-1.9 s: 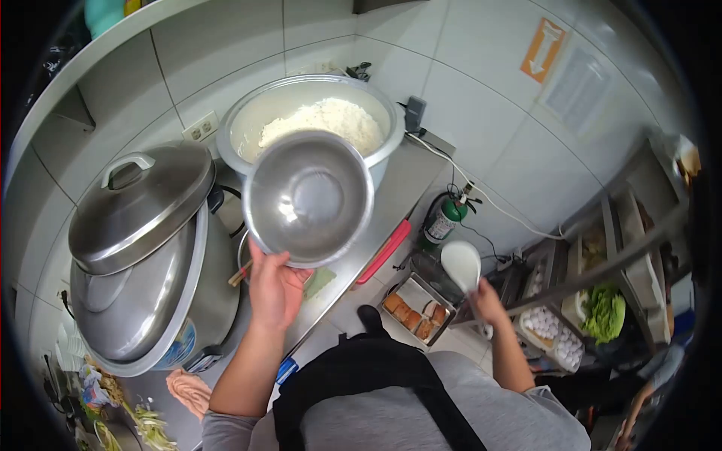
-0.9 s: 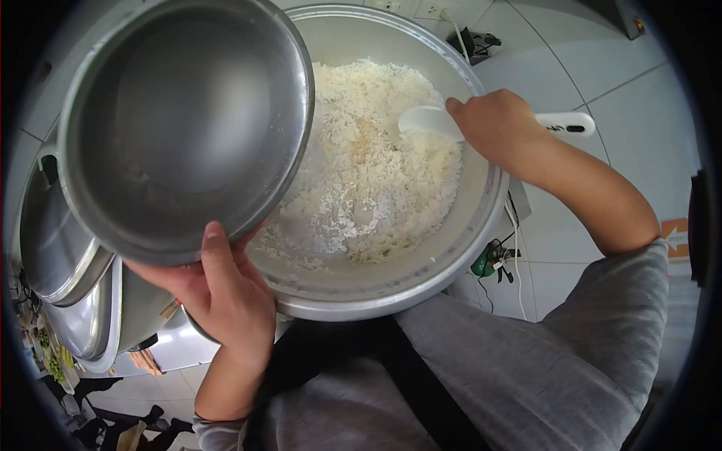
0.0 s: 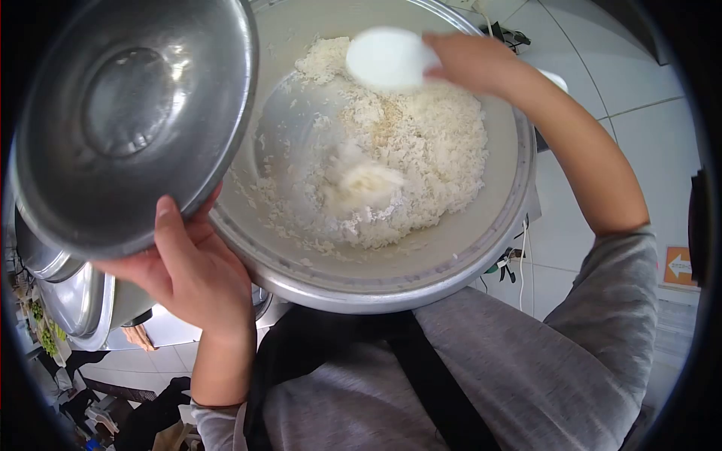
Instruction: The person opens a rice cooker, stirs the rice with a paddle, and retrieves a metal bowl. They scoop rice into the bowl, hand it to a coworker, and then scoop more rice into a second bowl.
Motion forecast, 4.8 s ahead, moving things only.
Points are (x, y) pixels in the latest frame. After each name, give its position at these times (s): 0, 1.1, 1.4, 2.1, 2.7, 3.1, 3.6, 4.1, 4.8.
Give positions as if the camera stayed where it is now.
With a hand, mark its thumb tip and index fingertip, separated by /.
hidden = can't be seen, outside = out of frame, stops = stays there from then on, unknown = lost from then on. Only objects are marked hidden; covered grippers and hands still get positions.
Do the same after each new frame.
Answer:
small stainless steel bowl: (135, 118) (116, 143) (114, 136) (83, 163) (109, 132) (138, 140) (144, 130) (146, 124) (162, 132)
white plastic rice paddle: (429, 65) (370, 92) (366, 90) (358, 88) (373, 208) (417, 170) (334, 163) (341, 165) (413, 95)
left hand: (156, 202)/(77, 197) (160, 209)/(82, 226) (162, 210)/(86, 223) (160, 226)/(73, 213) (169, 214)/(81, 208) (168, 204)/(80, 208) (168, 199)/(82, 198) (171, 195)/(84, 191) (178, 186)/(92, 176)
right hand: (429, 78)/(422, 53) (374, 97)/(362, 80) (363, 59)/(350, 47) (369, 82)/(371, 76) (381, 206)/(378, 188) (415, 189)/(413, 171) (338, 153)/(339, 146) (351, 172)/(348, 167) (428, 118)/(423, 102)

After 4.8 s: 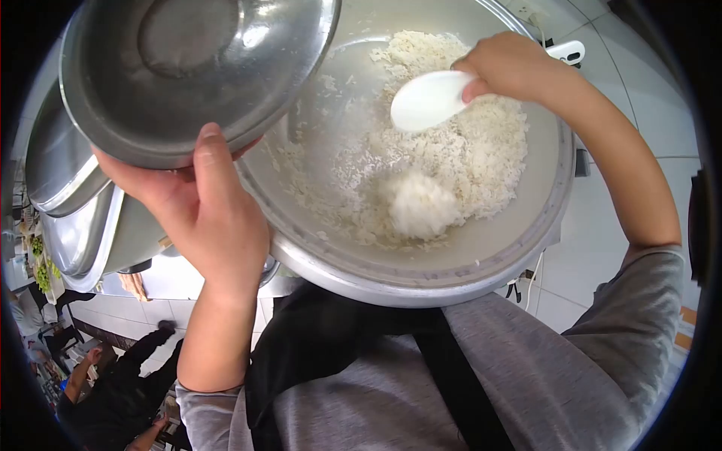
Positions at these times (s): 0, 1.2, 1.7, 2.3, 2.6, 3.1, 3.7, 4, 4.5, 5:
small stainless steel bowl: (197, 62) (283, 38) (232, 26) (225, 33) (242, 55) (260, 34) (297, 43) (290, 33) (238, 30) (224, 34)
white plastic rice paddle: (465, 88) (497, 110) (479, 71) (367, 106) (413, 165) (491, 170) (453, 32) (469, 8) outside (487, 98)
left hand: (203, 123)/(110, 99) (227, 89)/(216, 4) (203, 95)/(153, 34) (203, 106)/(144, 38) (222, 104)/(174, 22) (230, 96)/(187, 17) (227, 89)/(210, 18) (220, 84)/(207, 28) (204, 87)/(161, 40) (210, 102)/(150, 51)
right hand: (476, 114)/(472, 97) (499, 136)/(481, 113) (487, 82)/(478, 68) (370, 108)/(379, 94) (420, 177)/(410, 155) (497, 193)/(495, 178) (463, 24)/outside outside outside (475, 110)/(477, 106)

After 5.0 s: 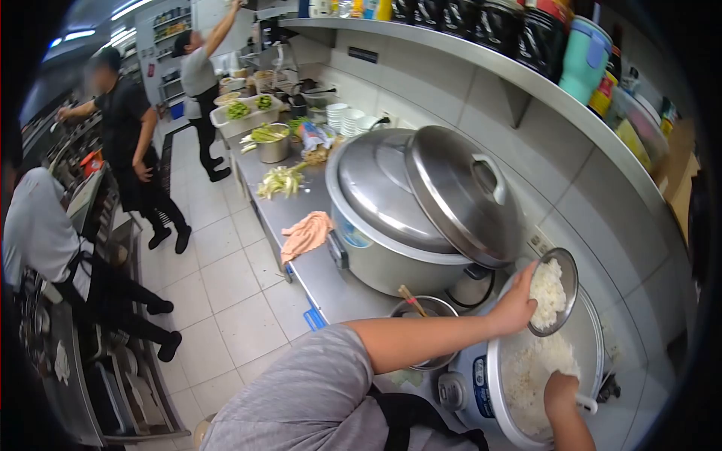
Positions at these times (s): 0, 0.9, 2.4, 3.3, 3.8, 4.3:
white plastic rice paddle: (563, 379) (536, 384) (598, 362) (515, 347) (530, 411) (577, 385)
right hand: (554, 381)/(556, 381) (521, 390)/(534, 388) (594, 361)/(601, 353) (516, 342)/(519, 351) (532, 415)/(533, 411) (572, 399)/(568, 403)

